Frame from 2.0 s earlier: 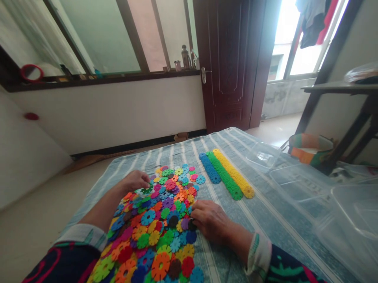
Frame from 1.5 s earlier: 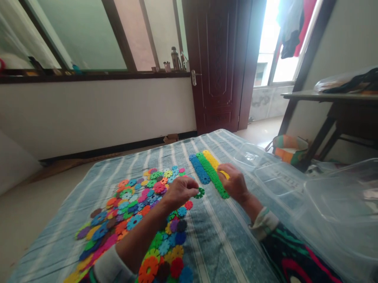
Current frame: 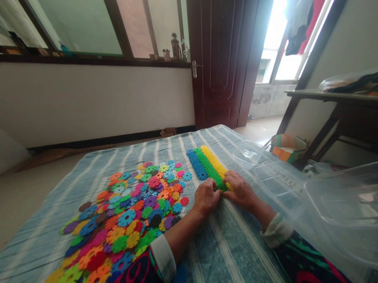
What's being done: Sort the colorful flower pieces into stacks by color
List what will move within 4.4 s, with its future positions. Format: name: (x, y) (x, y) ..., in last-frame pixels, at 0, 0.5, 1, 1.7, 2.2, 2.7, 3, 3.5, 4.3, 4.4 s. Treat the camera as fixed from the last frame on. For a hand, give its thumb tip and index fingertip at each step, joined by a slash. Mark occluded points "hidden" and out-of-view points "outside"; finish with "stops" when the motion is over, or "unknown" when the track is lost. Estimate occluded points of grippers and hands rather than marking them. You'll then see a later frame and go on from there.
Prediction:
green flower piece: (223, 187) (219, 184) (218, 182) (217, 180) (217, 180) (218, 181) (221, 187) stops
left hand: (219, 192)/(216, 191) (218, 190)/(214, 181) (218, 188)/(214, 178) (216, 185)/(212, 177) stops
right hand: (226, 191)/(222, 185) (226, 191)/(223, 187) (224, 189)/(222, 186) (223, 187)/(220, 184) (223, 186)/(220, 183) (223, 185)/(220, 180) (226, 176)/(225, 168) (228, 174)/(225, 168) (233, 190)/(226, 171) (235, 191)/(228, 172)

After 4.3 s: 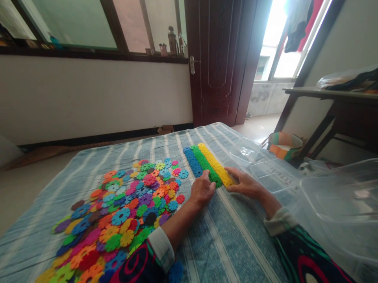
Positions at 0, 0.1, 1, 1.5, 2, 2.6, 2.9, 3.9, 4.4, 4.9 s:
green flower piece: hidden hidden hidden hidden (145, 173) (145, 173) (148, 172) (153, 177) (212, 182) (218, 185)
left hand: (213, 183)/(210, 173) (213, 183)/(210, 173) (213, 183)/(211, 173) (214, 183)/(210, 173) (206, 186)/(206, 177) (136, 176)/(143, 171) (140, 177)/(148, 168) (149, 177)/(153, 181) (207, 183)/(208, 191) (212, 180)/(214, 184)
right hand: (229, 188)/(222, 169) (231, 188)/(224, 170) (230, 186)/(222, 173) (230, 187)/(223, 173) (222, 182)/(219, 176) (191, 224)/(190, 235) (190, 224)/(191, 235) (190, 225)/(192, 234) (192, 225)/(191, 229) (192, 227)/(191, 228)

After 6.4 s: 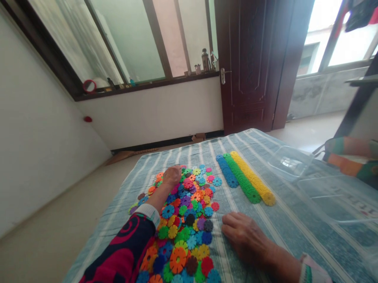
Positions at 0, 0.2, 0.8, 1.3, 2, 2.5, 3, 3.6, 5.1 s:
green flower piece: (184, 171) (199, 171) (258, 193) (259, 196) (258, 200) (258, 200) (258, 200) hidden hidden
green flower piece: hidden hidden hidden hidden hidden (181, 179) (225, 189) (256, 197) (262, 203)
left hand: (181, 170)/(183, 174) (195, 170)/(196, 175) (251, 188)/(252, 195) (249, 197)/(248, 197) (183, 178)/(184, 180) (180, 179)/(180, 179) (224, 188)/(225, 190) (251, 193)/(255, 197) (221, 194)/(222, 196)
right hand: (226, 232)/(229, 240) (226, 233)/(229, 240) (226, 238)/(227, 238) (226, 237)/(227, 239) (225, 236)/(230, 247) (227, 233)/(231, 245) (263, 179)/(257, 178) (272, 175)/(266, 179) (263, 185)/(261, 184)

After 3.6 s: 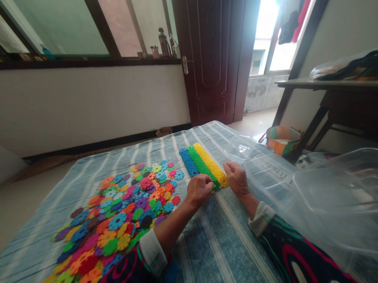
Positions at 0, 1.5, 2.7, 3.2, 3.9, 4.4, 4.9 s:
green flower piece: hidden hidden hidden (144, 179) (193, 183) (217, 187) (217, 188)
left hand: (210, 184)/(213, 187) (182, 192)/(183, 193) (128, 189)/(133, 191) (145, 178)/(145, 177) (190, 181)/(191, 181) (212, 185)/(215, 188) (211, 184)/(210, 183)
right hand: (225, 165)/(222, 169) (219, 175)/(219, 174) (218, 177)/(218, 175) (218, 174)/(218, 173) (220, 167)/(218, 168) stops

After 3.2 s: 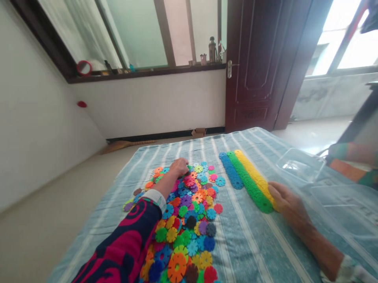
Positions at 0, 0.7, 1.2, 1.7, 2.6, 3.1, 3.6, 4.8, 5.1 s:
green flower piece: (188, 172) (244, 190) (268, 203) (268, 204) (268, 210) stops
left hand: (188, 171)/(189, 170) (240, 187)/(240, 188) (261, 198)/(264, 203) (259, 197)/(258, 195) (260, 194)/(246, 180) (260, 198)/(248, 183) (207, 211)/(204, 209) (141, 204)/(147, 201) (139, 195)/(143, 196)
right hand: (269, 187)/(266, 185) (275, 179)/(267, 180) (275, 178)/(267, 180) (275, 179)/(267, 180) (274, 179)/(266, 180) (274, 181)/(267, 182) (276, 190)/(272, 188) (277, 189)/(273, 189) (276, 185)/(271, 186)

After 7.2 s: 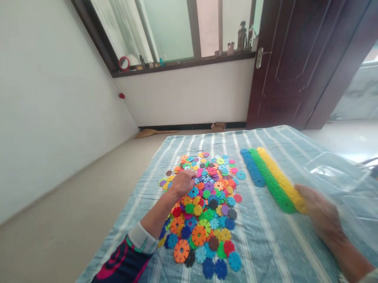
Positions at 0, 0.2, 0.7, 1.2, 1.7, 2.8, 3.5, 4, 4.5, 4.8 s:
blue flower piece: hidden (192, 181) (195, 177) (249, 182) (259, 180) (260, 181) stops
left hand: (192, 181)/(197, 182) (189, 185)/(196, 183) (194, 174)/(196, 178) (246, 180)/(247, 184) (257, 175)/(257, 177) (258, 184)/(253, 175) (212, 161)/(214, 160) (205, 159)/(206, 156) (182, 169)/(184, 170) (204, 164)/(205, 167)

